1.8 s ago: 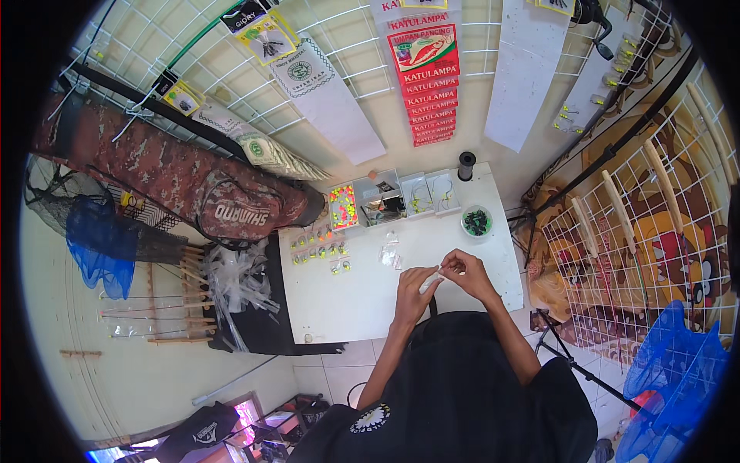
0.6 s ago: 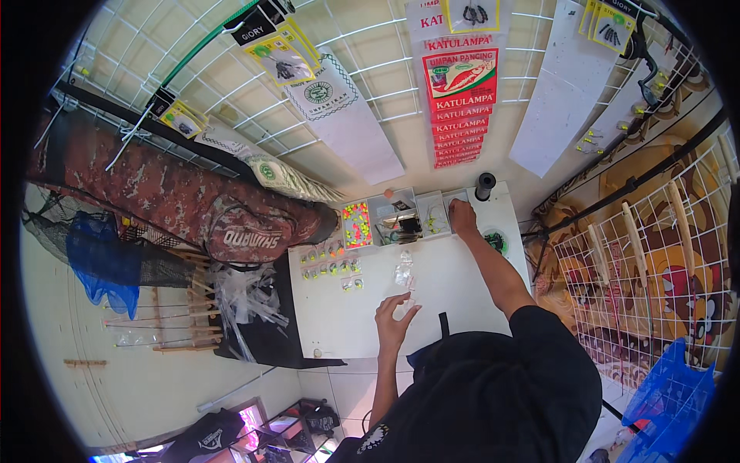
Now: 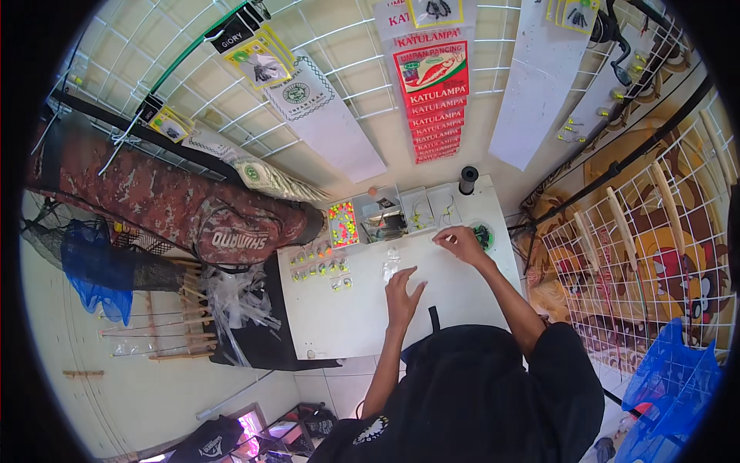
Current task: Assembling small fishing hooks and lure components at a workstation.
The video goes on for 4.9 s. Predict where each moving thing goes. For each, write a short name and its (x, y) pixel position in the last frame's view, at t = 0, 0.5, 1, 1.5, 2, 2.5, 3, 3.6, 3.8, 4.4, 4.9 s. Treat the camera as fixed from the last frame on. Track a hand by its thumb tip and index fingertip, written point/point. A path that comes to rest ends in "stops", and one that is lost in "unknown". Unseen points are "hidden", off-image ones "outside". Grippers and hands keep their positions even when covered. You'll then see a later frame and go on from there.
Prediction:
fishing hook rig with yellow-green bead: (435, 241) (425, 274) (413, 270) (405, 269) (407, 273) (416, 269) (423, 277) (432, 298) (436, 300) (437, 304) (440, 296)
fishing hook rig with yellow-green bead: hidden hidden hidden hidden hidden (443, 207) (427, 276) (436, 298) (439, 301) (438, 306) hidden
left hand: (424, 285)/(415, 270) (422, 273)/(423, 271) (411, 271)/(409, 268) (405, 271)/(402, 269) (407, 274)/(405, 272) (414, 270)/(413, 267) (420, 281)/(423, 275) (429, 297)/(433, 293) (433, 299)/(437, 297) (433, 299)/(437, 297) (442, 302)/(441, 297)
right hand: (437, 241)/(434, 237) (429, 273)/(431, 270) (430, 257)/(431, 255) (449, 217)/(448, 216) (450, 214)/(450, 211) (440, 208)/(442, 204) (429, 277)/(428, 272) (440, 304)/(446, 294) (443, 306)/(449, 299) (444, 312)/(449, 304) (445, 296)/(442, 292)

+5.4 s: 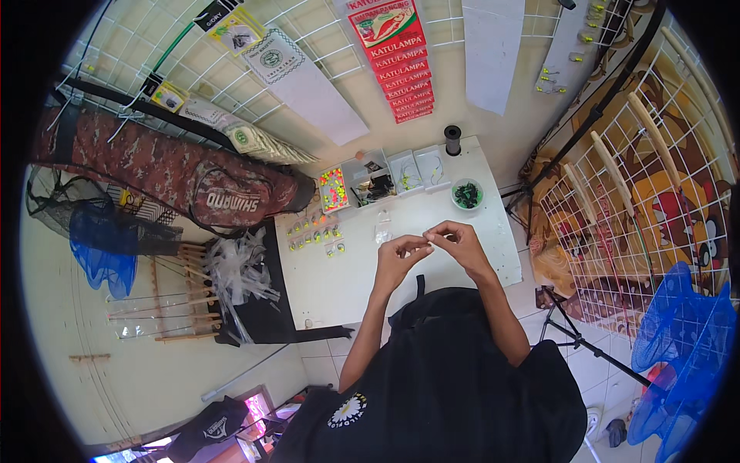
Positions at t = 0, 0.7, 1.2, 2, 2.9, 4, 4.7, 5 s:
fishing hook rig with yellow-green bead: (427, 240) (427, 237) (419, 235) (411, 238) (420, 228) (384, 217) (386, 225) (381, 226)
fishing hook rig with yellow-green bead: hidden (434, 172) (434, 172) (434, 172) (434, 172) hidden (431, 163) (421, 164)
left hand: (429, 249)/(426, 244) (423, 237)/(426, 234) (414, 231)/(416, 233) (396, 233)/(396, 229) (417, 232)/(419, 226) (381, 220)/(380, 215) (382, 228)/(382, 224) (383, 232)/(379, 224)
right hand: (429, 238)/(427, 238) (428, 237)/(436, 227) (426, 244)/(425, 238) (427, 243)/(427, 240) (424, 229)/(424, 227) (439, 176)/(437, 175) (433, 168)/(433, 165) (425, 166)/(426, 163)

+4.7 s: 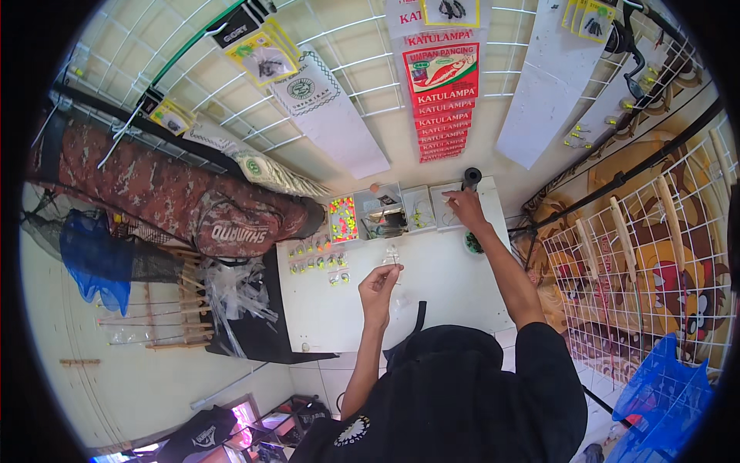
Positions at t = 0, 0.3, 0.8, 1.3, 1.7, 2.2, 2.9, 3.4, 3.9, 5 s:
fishing hook rig with yellow-green bead: (400, 267) (395, 268) (405, 282) (410, 294) (421, 300) (404, 310) (354, 312) (350, 310) (343, 307) (336, 299)
fishing hook rig with yellow-green bead: (446, 200) (441, 207) (406, 293) (413, 307) (422, 313) hidden hidden hidden hidden hidden
left hand: (396, 271)/(396, 266) (397, 275)/(392, 266) (402, 287)/(394, 275) (407, 295)/(392, 281) (421, 305)/(392, 286) (406, 317)/(384, 297) (350, 317)/(356, 302) (349, 314)/(348, 312) (336, 303)/(336, 300) (336, 304)/(333, 298)
right hand: (447, 204)/(447, 200) (442, 206)/(444, 204) (415, 288)/(414, 281) (419, 304)/(419, 296) (422, 298)/(418, 293) (402, 306)/(400, 303) (360, 312)/(371, 299) (352, 319)/(355, 307) (349, 312)/(350, 308) (340, 302)/(335, 294)

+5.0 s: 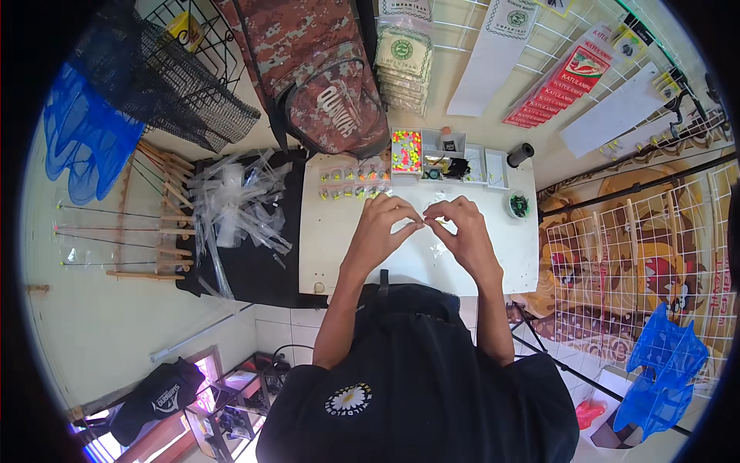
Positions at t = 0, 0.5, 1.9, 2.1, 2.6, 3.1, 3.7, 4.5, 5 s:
fishing hook rig with yellow-green bead: (423, 221) (419, 219) (429, 237) (446, 245) (488, 268) (509, 266) (481, 244) (461, 237) (463, 235)
left hand: (418, 227)/(417, 220) (414, 219)/(413, 217) (429, 238)/(426, 234) (433, 239)/(432, 232) (446, 256)/(440, 241) (445, 258)/(442, 243) (456, 248)/(453, 233) stops
right hand: (432, 224)/(430, 213) (426, 224)/(425, 216) (429, 244)/(430, 239) (448, 249)/(452, 246) (490, 269)/(492, 268) (511, 267)/(513, 268) (487, 248)/(488, 247) (466, 238)/(469, 238) (468, 236)/(470, 236)

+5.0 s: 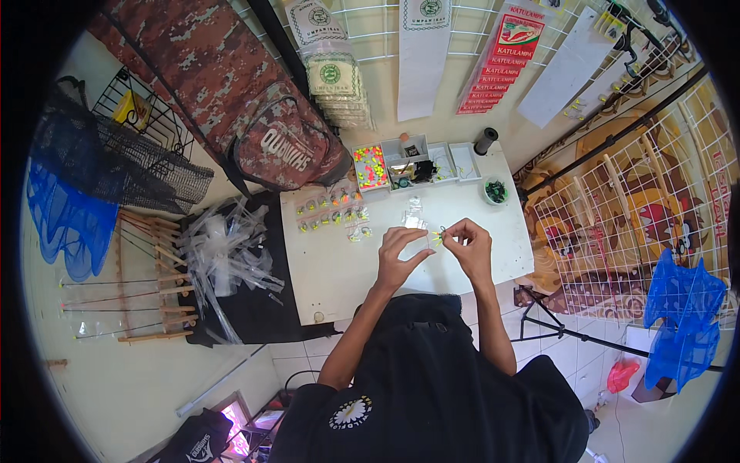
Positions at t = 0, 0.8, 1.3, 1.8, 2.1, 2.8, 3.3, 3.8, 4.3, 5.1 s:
fishing hook rig with yellow-green bead: (439, 236) (438, 236) (435, 235) (433, 236) (430, 237) (420, 242) (419, 243) (416, 244) (412, 246) (411, 248)
right hand: (445, 236)/(448, 236) (444, 235)/(445, 234) (442, 235)/(443, 235) (439, 237)/(443, 236) (436, 238)/(439, 236) (440, 243)/(434, 238) (452, 244)/(439, 235) (449, 247)/(433, 236) (442, 253)/(424, 241) (448, 249)/(432, 236)

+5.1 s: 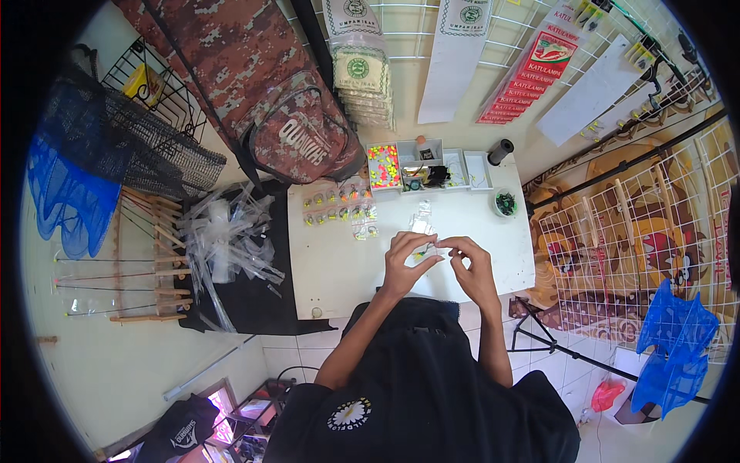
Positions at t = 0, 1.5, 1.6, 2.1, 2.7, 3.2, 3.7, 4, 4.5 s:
fishing hook rig with yellow-green bead: (420, 253) hidden hidden (427, 250) (429, 251) (431, 257) (434, 258) (430, 256) (419, 258)
left hand: (440, 259)/(434, 237) (426, 250)/(425, 237) (427, 248)/(426, 237) (425, 247)/(422, 234) (426, 244)/(428, 234) (428, 248)/(428, 246) (430, 249)/(428, 249) (425, 248)/(425, 246) (415, 249)/(413, 248)
right hand: (457, 258)/(443, 244) (449, 262)/(433, 244) (449, 260)/(432, 244) (452, 259)/(434, 244) (439, 255)/(437, 246) (439, 253)/(440, 249) (437, 251)/(446, 237) (436, 249)/(444, 236) (425, 248)/(433, 236)

